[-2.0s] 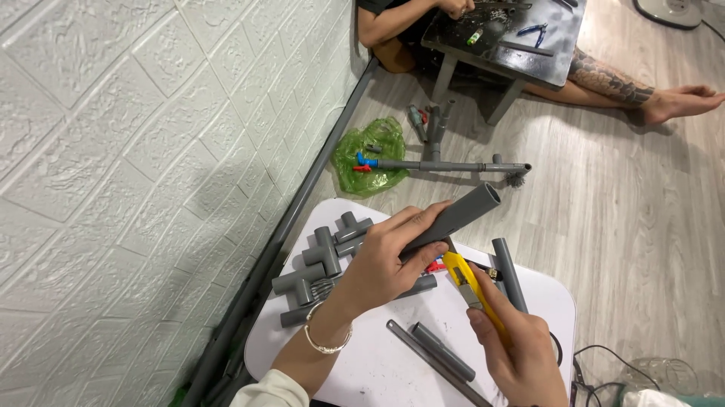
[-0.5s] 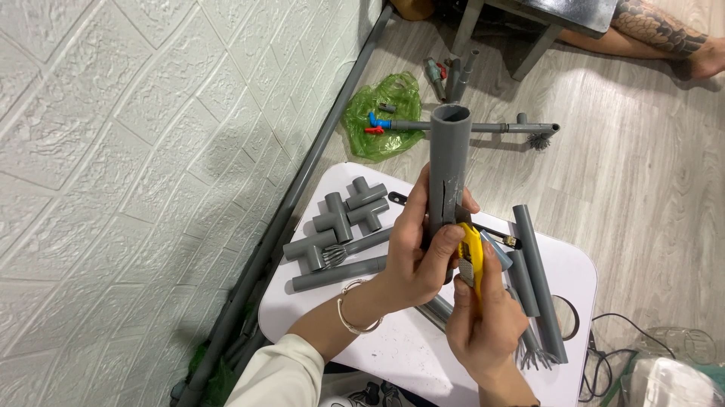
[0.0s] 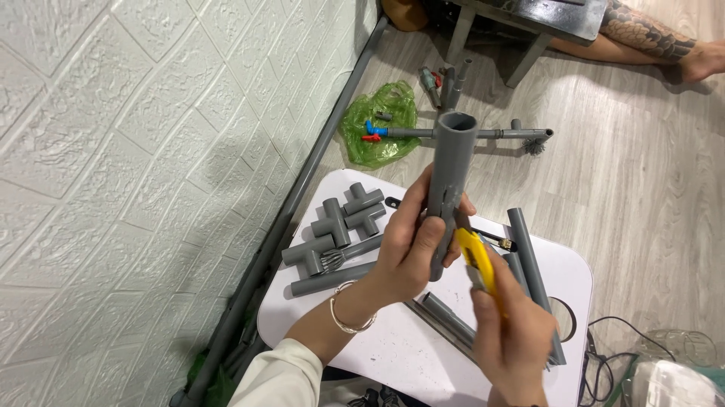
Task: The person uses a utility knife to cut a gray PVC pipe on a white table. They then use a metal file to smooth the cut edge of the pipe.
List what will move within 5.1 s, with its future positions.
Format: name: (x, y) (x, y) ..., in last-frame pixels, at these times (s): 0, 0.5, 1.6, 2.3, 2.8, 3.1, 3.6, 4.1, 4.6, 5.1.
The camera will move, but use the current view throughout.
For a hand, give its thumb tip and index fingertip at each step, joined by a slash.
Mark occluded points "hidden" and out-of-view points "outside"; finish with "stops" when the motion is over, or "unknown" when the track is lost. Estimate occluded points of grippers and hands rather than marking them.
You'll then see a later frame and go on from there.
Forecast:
gray PVC pipe with slits: (446, 194) (454, 195) (465, 212) (404, 233) (428, 224) (460, 231) (471, 231) (467, 223) (466, 218) (464, 214)
yellow utility knife: (479, 266) (511, 294) (517, 286) (509, 285) (512, 276) (512, 282) (519, 291) (516, 286) stops
left hand: (440, 220)/(445, 161) (436, 207)/(460, 163) (470, 269)/(468, 184) (394, 271)/(407, 218) (418, 258)/(435, 204) (459, 266)/(468, 205) (469, 269)/(474, 208) (468, 261)/(468, 197) (470, 266)/(461, 191) (466, 262)/(456, 189)
right hand: (479, 294)/(494, 252) (516, 315)/(528, 275) (517, 308)/(527, 272) (515, 304)/(520, 267) (519, 292)/(533, 262) (507, 290)/(526, 255) (512, 299)/(532, 281) (512, 287)/(543, 278) (502, 281)/(539, 273) (502, 275)/(540, 271)

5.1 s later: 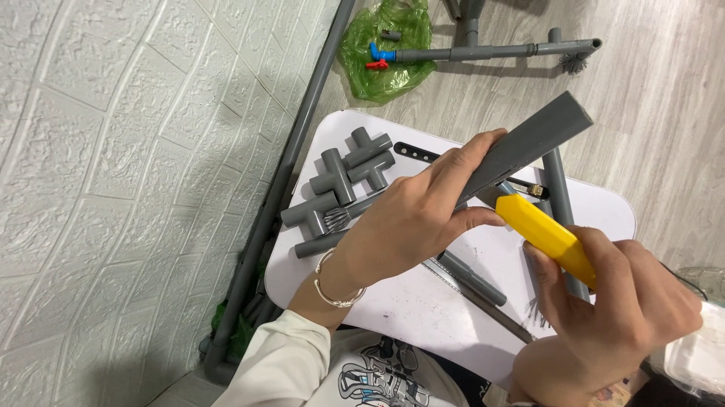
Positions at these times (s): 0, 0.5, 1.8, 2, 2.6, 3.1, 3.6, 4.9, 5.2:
gray PVC pipe with slits: (498, 162) (499, 160) (482, 178) (498, 183) (468, 173) (466, 183) (462, 190) (462, 201) (467, 206)
yellow utility knife: (548, 237) (546, 238) (539, 243) (534, 241) (522, 237) (519, 242) (517, 249) (520, 253) (525, 264)
left hand: (497, 219)/(492, 129) (498, 223)/(490, 128) (494, 235)/(482, 146) (503, 242)/(499, 150) (485, 236)/(468, 140) (472, 247)/(478, 166) (445, 231)/(460, 175) (439, 234)/(464, 177) (458, 243)/(471, 179)
right hand: (536, 228)/(584, 225) (533, 226)/(583, 225) (529, 247)/(561, 230) (525, 243)/(555, 228) (548, 248)/(560, 218) (542, 263)/(547, 228) (539, 264)/(543, 231) (537, 271)/(548, 234) (540, 289)/(549, 248)

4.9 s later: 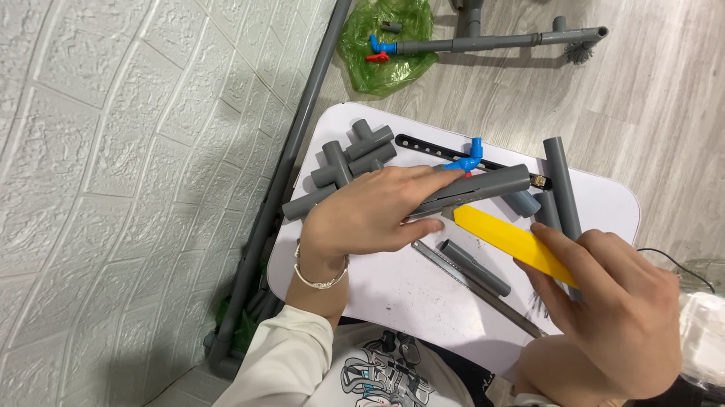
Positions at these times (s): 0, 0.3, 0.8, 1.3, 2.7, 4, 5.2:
gray PVC pipe with slits: (458, 193) (462, 198) (444, 169) (465, 198) (463, 194) (490, 161) (515, 160)
yellow utility knife: (518, 244) (522, 255) (589, 269) (542, 266) (525, 254) (542, 227) (544, 227)
left hand: (435, 227)/(460, 169) (453, 235)/(466, 171) (434, 196)/(451, 146) (449, 229)/(470, 165) (464, 242)/(473, 163) (500, 219)/(487, 127) (506, 208)/(503, 126)
right hand: (534, 262)/(545, 224) (538, 281)/(546, 238) (597, 303)/(618, 254) (551, 291)/(570, 250) (541, 283)/(549, 238) (537, 240)/(575, 216) (543, 223)/(589, 206)

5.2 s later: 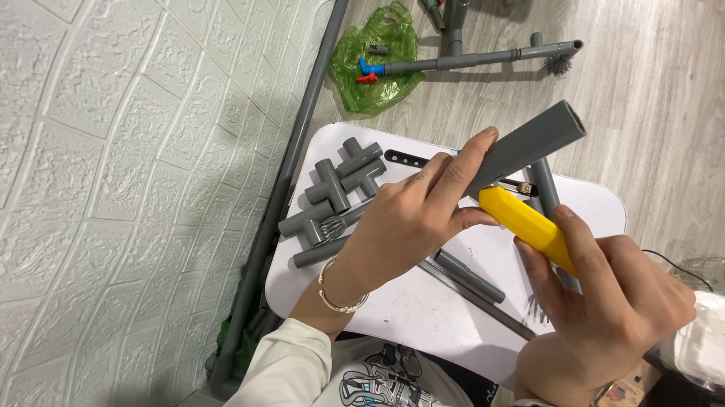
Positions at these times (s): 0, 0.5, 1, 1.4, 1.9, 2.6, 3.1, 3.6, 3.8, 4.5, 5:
gray PVC pipe with slits: (495, 163) (495, 161) (492, 157) (490, 159) (489, 157) (491, 157) (494, 180) (492, 177) (492, 174) (491, 171) (477, 173)
yellow utility knife: (530, 227) (529, 228) (527, 224) (526, 224) (524, 223) (528, 222) (526, 239) (517, 237) (518, 237) (515, 238) (515, 243)
left hand: (491, 209)/(481, 131) (491, 210)/(476, 130) (490, 209)/(476, 127) (489, 211)/(468, 132) (490, 211)/(467, 129) (492, 211)/(481, 125) (502, 228)/(504, 142) (497, 230)/(495, 141) (498, 230)/(493, 139) (494, 231)/(486, 140) (500, 237)/(480, 121)
right hand: (529, 224)/(571, 205) (522, 225)/(569, 209) (517, 223)/(569, 208) (519, 225)/(568, 209) (517, 222)/(567, 209) (512, 219)/(556, 205) (504, 258)/(508, 221) (504, 253)/(519, 218) (503, 250)/(519, 217) (497, 247)/(521, 217) (495, 247)/(518, 218)

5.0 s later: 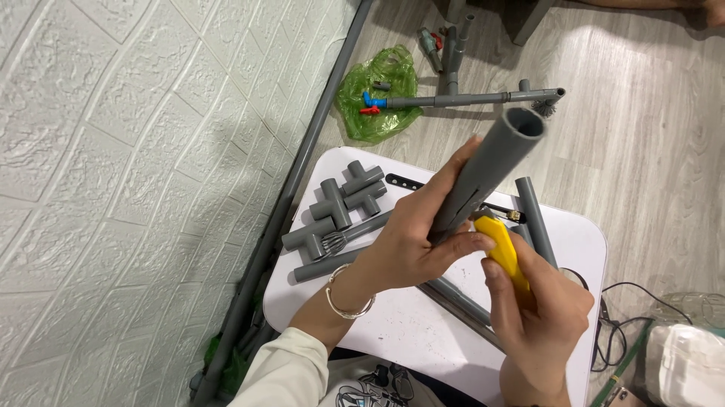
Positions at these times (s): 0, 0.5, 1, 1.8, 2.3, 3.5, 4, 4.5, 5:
gray PVC pipe with slits: (472, 190) (475, 197) (479, 203) (488, 204) (479, 211) (466, 209) (469, 209) (461, 205) (462, 217)
yellow utility knife: (505, 257) (526, 265) (526, 280) (514, 272) (506, 270) (523, 278) (522, 280) (511, 269) (504, 271)
left hand: (492, 247)/(475, 145) (478, 259)/(488, 160) (478, 262)/(492, 165) (490, 262)/(489, 174) (486, 272)/(487, 175) (463, 246)/(483, 169) (456, 258)/(473, 170) (469, 258)/(462, 169) (470, 266)/(469, 192)
right hand: (488, 261)/(508, 233) (499, 276)/(541, 238) (501, 285)/(529, 246) (508, 283)/(518, 244) (504, 287)/(511, 251) (526, 301)/(544, 263) (525, 305)/(538, 268) (516, 289)/(522, 257) (513, 288)/(515, 262)

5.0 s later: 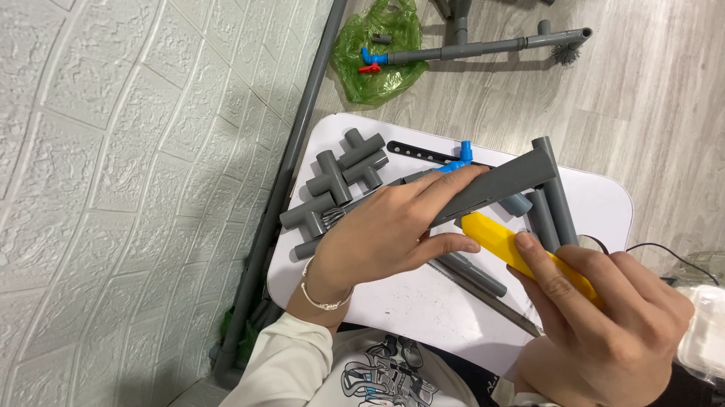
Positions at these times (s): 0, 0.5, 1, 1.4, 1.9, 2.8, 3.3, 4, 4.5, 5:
gray PVC pipe with slits: (471, 196) (481, 174) (480, 165) (476, 162) (474, 162) (472, 158) (462, 169) (440, 173) (437, 164) (442, 160)
yellow utility knife: (517, 251) (521, 227) (517, 221) (516, 219) (514, 219) (514, 217) (518, 228) (508, 232) (507, 228) (500, 231)
left hand: (478, 251)/(480, 167) (486, 222)/(480, 138) (484, 221)/(477, 133) (482, 217)/(467, 131) (480, 219)/(464, 130) (481, 215)/(462, 119) (484, 225)/(475, 124) (442, 193)/(463, 131) (443, 187)/(452, 130) (439, 187)/(457, 126)
right hand: (526, 269)/(529, 242) (527, 231)/(549, 196) (515, 220)/(549, 195) (511, 216)/(548, 192) (509, 215)/(551, 194) (502, 219)/(539, 190) (520, 245)/(520, 208) (504, 249)/(526, 231) (498, 243)/(532, 230) (498, 252)/(514, 220)

